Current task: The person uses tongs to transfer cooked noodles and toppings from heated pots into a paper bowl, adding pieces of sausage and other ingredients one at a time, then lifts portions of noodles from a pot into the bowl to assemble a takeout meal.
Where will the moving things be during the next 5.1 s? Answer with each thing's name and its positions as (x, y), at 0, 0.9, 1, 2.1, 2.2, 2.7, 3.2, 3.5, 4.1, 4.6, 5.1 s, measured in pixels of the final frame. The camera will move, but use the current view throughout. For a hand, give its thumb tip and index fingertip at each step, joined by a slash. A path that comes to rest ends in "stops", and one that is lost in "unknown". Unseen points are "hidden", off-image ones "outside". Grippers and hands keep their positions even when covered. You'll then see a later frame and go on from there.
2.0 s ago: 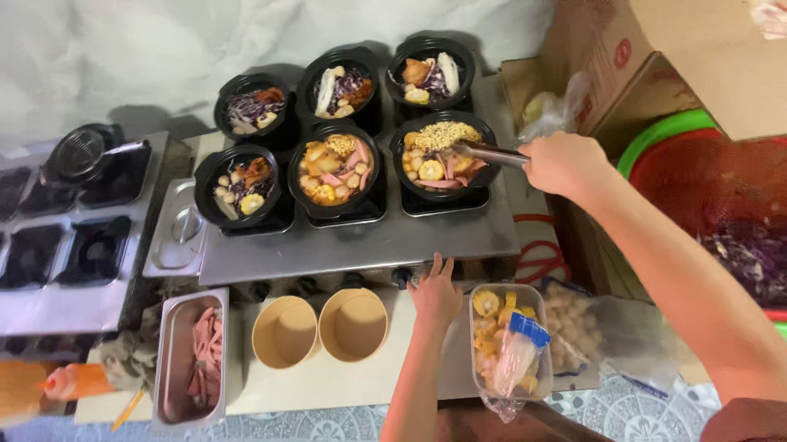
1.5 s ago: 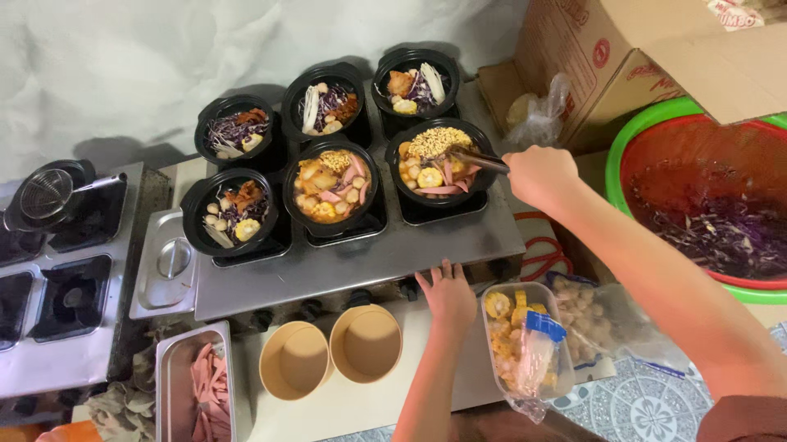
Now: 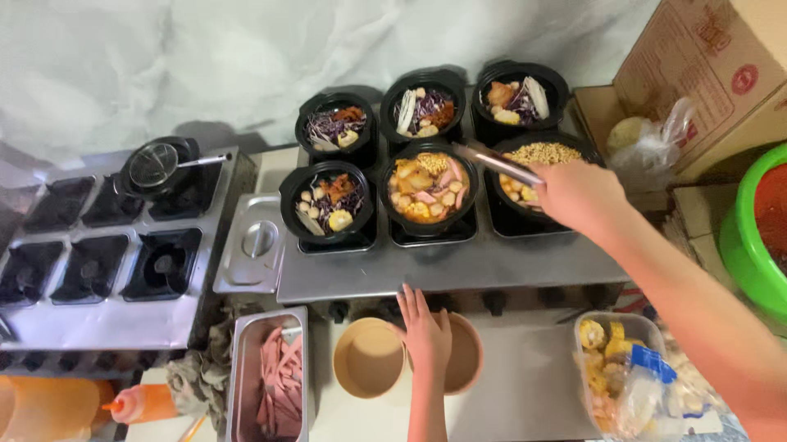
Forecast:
metal tongs: (502, 165) (460, 189) (462, 182) (463, 175) (457, 163) (458, 179) (465, 178) (456, 187) (467, 181) (453, 183) (466, 170)
portion of instant noodles: (432, 162) (427, 168) (426, 166) (429, 163) (431, 167) (429, 167) (431, 162) (428, 160) (432, 162) (414, 163) (423, 172)
right hand: (533, 189)/(526, 171) (494, 194)/(488, 190) (496, 188)/(490, 185) (491, 187)/(489, 177) (489, 182)/(488, 171) (489, 196)/(484, 184) (496, 195)/(490, 181) (481, 203)/(480, 187) (491, 197)/(491, 179) (479, 195)/(469, 181) (504, 189)/(497, 171)

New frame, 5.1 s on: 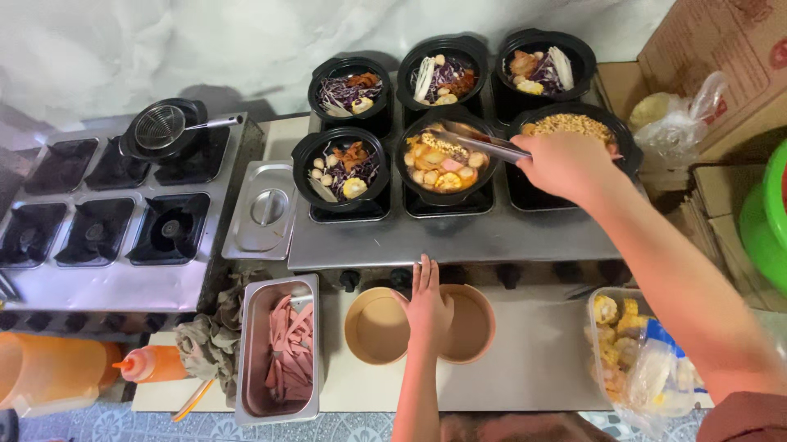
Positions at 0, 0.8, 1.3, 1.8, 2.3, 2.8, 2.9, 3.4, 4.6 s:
metal tongs: (484, 142) (626, 163) (584, 159) (566, 154) (586, 154) (616, 158) (609, 153) (592, 150) (583, 148)
left hand: (443, 298)/(432, 263) (533, 300)/(514, 264) (527, 302)/(510, 267) (520, 296)/(507, 264) stops
right hand: (523, 164)/(516, 145) (664, 194)/(671, 186) (617, 177)/(619, 172) (601, 175)/(601, 168) (618, 172)/(615, 166) (668, 163)/(665, 157) (657, 162)/(659, 159) (631, 169)/(626, 158) (627, 163)/(624, 159)

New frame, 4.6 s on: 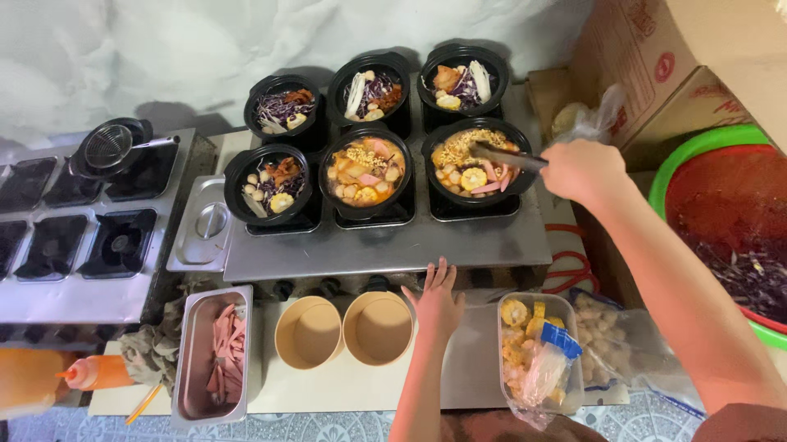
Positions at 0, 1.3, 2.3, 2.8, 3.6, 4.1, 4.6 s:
metal tongs: (509, 157) (484, 155) (500, 195) (464, 253) (459, 257) (453, 261) (451, 262)
brown paper bowl: (378, 327) (378, 327) (378, 327) (380, 334) (406, 335) (423, 340) (426, 340)
left hand: (460, 298)/(452, 267) (442, 290)/(429, 260) (390, 294)/(383, 279) (379, 303)/(375, 307) (405, 308)/(399, 299) (408, 300)/(398, 284) (413, 307)/(405, 277)
right hand: (547, 172)/(548, 167) (527, 176)/(536, 169) (517, 240)/(524, 227) (478, 291)/(472, 279) (470, 297)/(465, 285) (466, 301)/(462, 291) (464, 301)/(458, 292)

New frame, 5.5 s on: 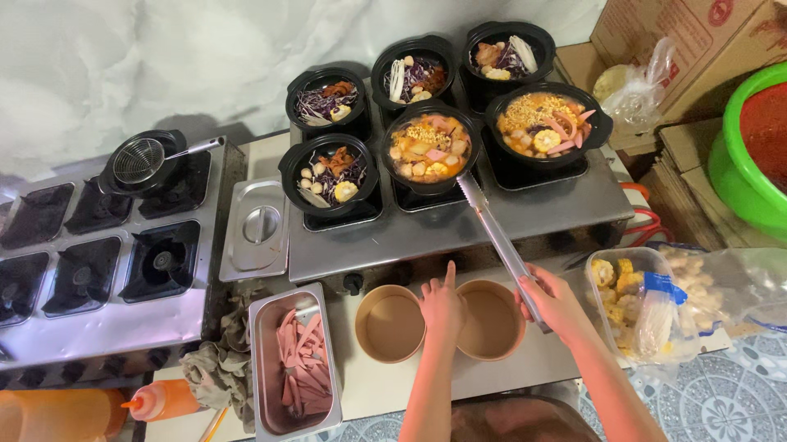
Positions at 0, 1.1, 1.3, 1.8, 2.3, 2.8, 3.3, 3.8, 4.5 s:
metal tongs: (500, 243) (448, 147) (452, 132) (455, 147) (455, 146) (463, 140) (456, 130) (434, 127) (437, 139)
left hand: (458, 299)/(449, 263) (461, 296)/(451, 262) (459, 296)/(450, 263) (460, 298)/(450, 266) (461, 298)/(450, 266) (462, 294)/(450, 264) (464, 277)/(452, 267) (447, 273)/(435, 278) (441, 275)/(429, 288)
right hand: (523, 279)/(510, 272) (478, 161)/(467, 146) (483, 150)/(473, 137) (488, 160)/(477, 147) (486, 163)/(476, 148) (497, 156)/(482, 144) (492, 139)/(478, 126) (457, 138)/(457, 124) (466, 142)/(449, 132)

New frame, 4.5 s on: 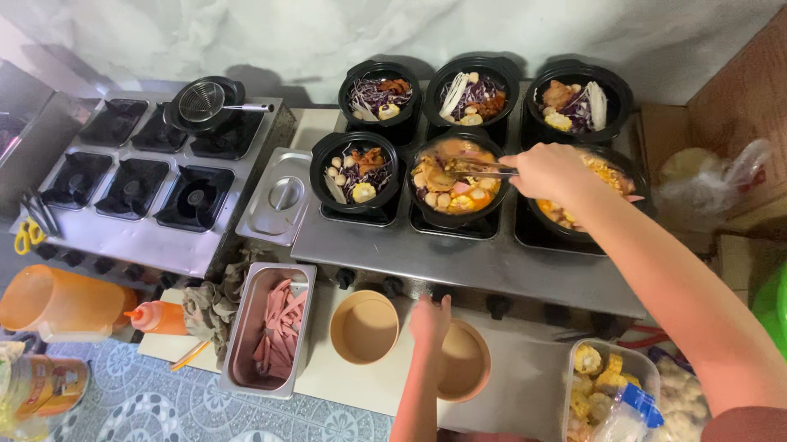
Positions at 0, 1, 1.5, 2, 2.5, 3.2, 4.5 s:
metal tongs: (487, 168) (477, 182) (492, 181) (510, 164) (525, 127) (552, 43) (520, 145)
brown paper bowl: (457, 360) (457, 360) (463, 376) (471, 334) (423, 236) (417, 186) (455, 172)
portion of instant noodles: (460, 166) (442, 158) (451, 151) (462, 139) (463, 109) (473, 28) (451, 164)
left hand: (448, 297)/(433, 304) (453, 307)/(441, 297) (432, 348)/(427, 347) (425, 322)/(431, 313) (393, 229)/(381, 230) (407, 169)/(374, 181) (423, 172)/(416, 183)
right hand: (515, 181)/(502, 164) (499, 202)/(500, 191) (519, 209)/(517, 197) (540, 197)/(539, 182) (557, 165)/(561, 143) (594, 98)/(591, 75) (589, 151)/(580, 127)

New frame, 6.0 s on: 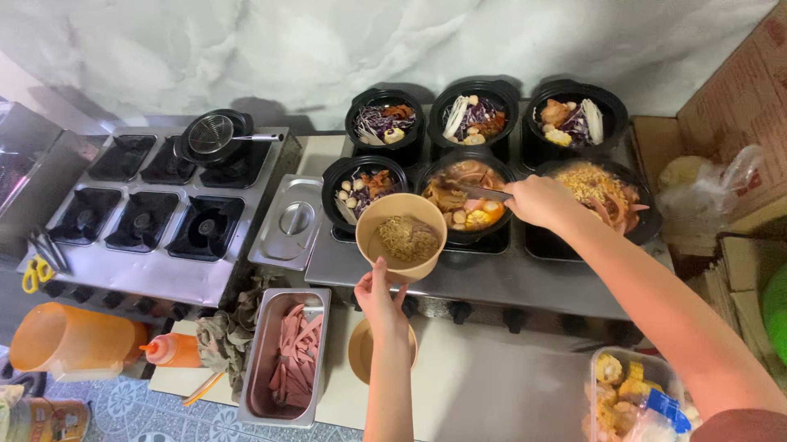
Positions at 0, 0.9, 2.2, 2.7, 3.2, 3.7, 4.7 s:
metal tongs: (480, 190) (501, 190) (488, 191) (475, 189) (481, 192) (485, 181) (475, 190)
brown paper bowl: (401, 237) (411, 240) (418, 246) (417, 246) stops
portion of instant noodles: (405, 238) (417, 241) (423, 247) stops
left hand: (378, 260)/(375, 273) (390, 260)/(388, 271) (395, 268)/(390, 278) (393, 267)/(389, 278) (395, 269)/(390, 279) (394, 269)/(389, 280) (391, 274)/(386, 285)
right hand: (508, 204)/(506, 196) (530, 215)/(528, 203) (513, 211)/(527, 204) (501, 208)/(509, 200) (512, 218)/(518, 216) (515, 208)/(527, 206) (502, 205)/(510, 200)

